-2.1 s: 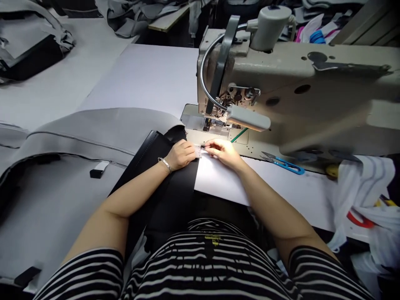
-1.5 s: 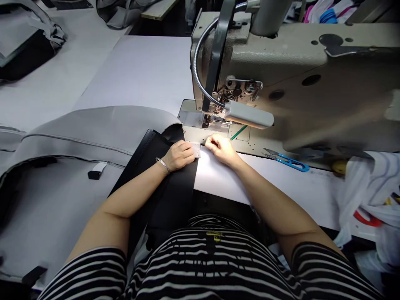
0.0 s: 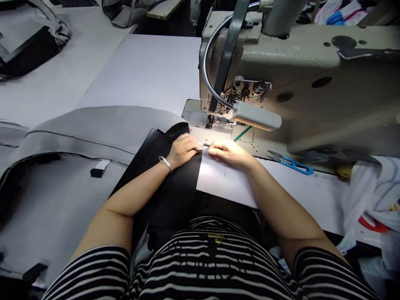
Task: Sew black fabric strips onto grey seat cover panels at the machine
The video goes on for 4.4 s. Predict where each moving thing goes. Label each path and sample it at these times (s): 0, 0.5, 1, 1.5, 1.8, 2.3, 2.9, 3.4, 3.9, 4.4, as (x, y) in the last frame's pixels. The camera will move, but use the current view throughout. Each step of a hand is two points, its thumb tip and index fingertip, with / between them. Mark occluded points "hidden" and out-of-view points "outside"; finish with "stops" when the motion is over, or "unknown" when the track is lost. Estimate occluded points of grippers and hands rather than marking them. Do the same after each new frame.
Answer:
left hand: (201, 148)/(199, 150) (198, 151)/(198, 154) (200, 144)/(200, 142) (196, 143)/(199, 137) (197, 139)/(196, 134) (196, 139)/(194, 133) (195, 138)/(193, 134) (194, 136)/(193, 132) (196, 139)/(198, 130) (196, 138)/(197, 132)
right hand: (208, 152)/(212, 159) (198, 153)/(202, 156) (207, 155)/(213, 166) (202, 143)/(205, 142) (211, 133)/(213, 142) (200, 142)/(202, 144) (207, 140)/(208, 142) (202, 141)/(203, 144) (202, 142)/(201, 145) (203, 146)/(202, 149)

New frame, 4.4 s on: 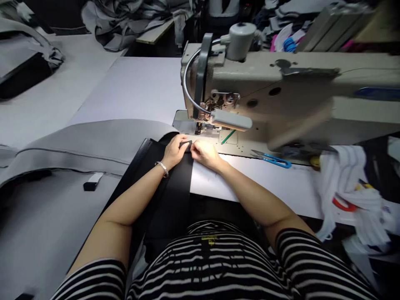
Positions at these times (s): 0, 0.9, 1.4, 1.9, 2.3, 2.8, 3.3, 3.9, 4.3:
grey seat cover panel: (66, 190) (41, 219) (46, 216) (55, 215) (65, 205) (70, 200) (66, 198) (67, 197) (73, 197)
wide black fabric piece: (159, 196) (164, 198) (161, 206) (155, 209) (162, 201) (164, 201) stops
left hand: (187, 144)/(187, 138) (188, 136)/(194, 134) (184, 159)/(186, 152) (171, 153)/(177, 152) (188, 142)/(191, 138) (190, 141)/(188, 139) (191, 139)/(185, 138) (190, 138)/(187, 137) (190, 136)/(190, 133)
right hand: (193, 151)/(193, 153) (197, 162)/(188, 156) (187, 158)/(182, 149) (184, 165)/(180, 149) (183, 163)/(177, 151) (188, 162)/(186, 155) (186, 166)/(186, 160) (187, 165)/(185, 160) (189, 161)/(187, 157)

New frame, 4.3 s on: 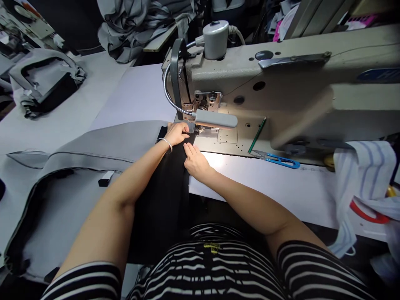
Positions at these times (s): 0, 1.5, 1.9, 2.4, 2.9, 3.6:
grey seat cover panel: (84, 192) (90, 187) (91, 187) (96, 186) (99, 181) (99, 178)
wide black fabric piece: (162, 196) (171, 191) (172, 187) (173, 188) (172, 185) (173, 179)
left hand: (188, 136)/(188, 133) (192, 131)/(192, 130) (191, 132)/(194, 134) (187, 140)/(192, 139) (192, 145)/(197, 145) (194, 138)/(196, 140)
right hand: (186, 161)/(186, 157) (195, 154)/(189, 149) (195, 152)/(194, 145) (189, 161)/(187, 160) (191, 163)/(191, 165) (191, 156)/(189, 157)

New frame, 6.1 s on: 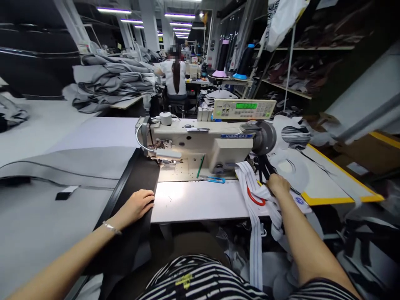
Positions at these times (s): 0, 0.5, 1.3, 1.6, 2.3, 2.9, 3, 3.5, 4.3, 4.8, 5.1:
grey seat cover panel: (44, 204) (26, 210) outside outside outside (2, 224) (3, 225) (11, 217) (14, 217) stops
narrow black strip: (268, 171) (271, 169) (153, 203) (150, 205) (158, 203) (153, 189) (152, 191) hidden hidden hidden hidden
left hand: (153, 203)/(155, 201) (150, 202)/(155, 198) (164, 191)/(161, 192) (154, 184)/(157, 187) (164, 196)/(167, 199) (147, 169)/(148, 170) (147, 167)/(148, 168) (153, 168)/(154, 169) (154, 164)/(154, 166) stops

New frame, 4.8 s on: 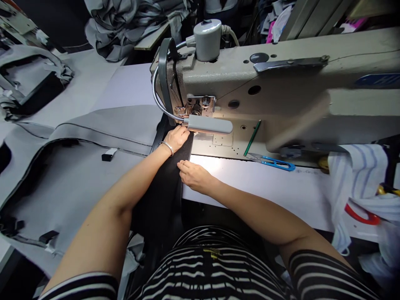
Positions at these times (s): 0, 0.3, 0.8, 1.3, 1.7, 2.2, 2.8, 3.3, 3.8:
grey seat cover panel: (75, 178) (75, 178) (77, 179) (77, 178) (83, 176) (83, 178) (85, 171) (89, 162) (94, 157)
wide black fabric piece: (162, 182) (162, 182) (163, 183) (165, 179) (167, 173) (167, 171) (169, 159) (171, 151) (167, 134)
left hand: (188, 133)/(188, 135) (188, 134)/(190, 136) (187, 134)/(190, 135) (185, 135)/(189, 133) (181, 172)/(184, 160) (178, 176)/(184, 175) (183, 168)/(187, 168) (188, 152)/(190, 153) unknown
right hand: (181, 174)/(183, 176) (182, 174)/(183, 175) (181, 173)/(183, 173) (185, 167)/(186, 168) (173, 205)/(176, 202) (175, 204)/(176, 204) (179, 192)/(182, 197) (184, 171)/(185, 175) (183, 152)/(184, 150)

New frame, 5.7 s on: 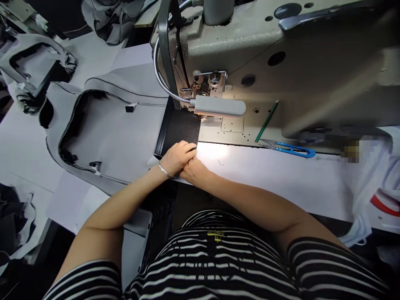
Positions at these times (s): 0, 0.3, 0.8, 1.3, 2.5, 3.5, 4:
grey seat cover panel: (112, 133) (113, 134) (113, 135) (111, 131) (113, 116) (153, 129) (110, 121)
wide black fabric piece: (180, 132) (180, 132) (180, 132) (182, 128) (180, 114) (181, 124) (182, 117)
left hand: (191, 154)/(196, 151) (182, 160)/(192, 154) (189, 153)/(193, 155) (191, 146)/(195, 147) (197, 129)/(197, 133) (195, 141)/(198, 138) (196, 133)/(197, 134)
right hand: (183, 168)/(184, 169) (183, 168)/(183, 167) (183, 167)/(183, 166) (184, 161)/(183, 156) (186, 145)/(184, 137) (262, 158)/(258, 161) outside

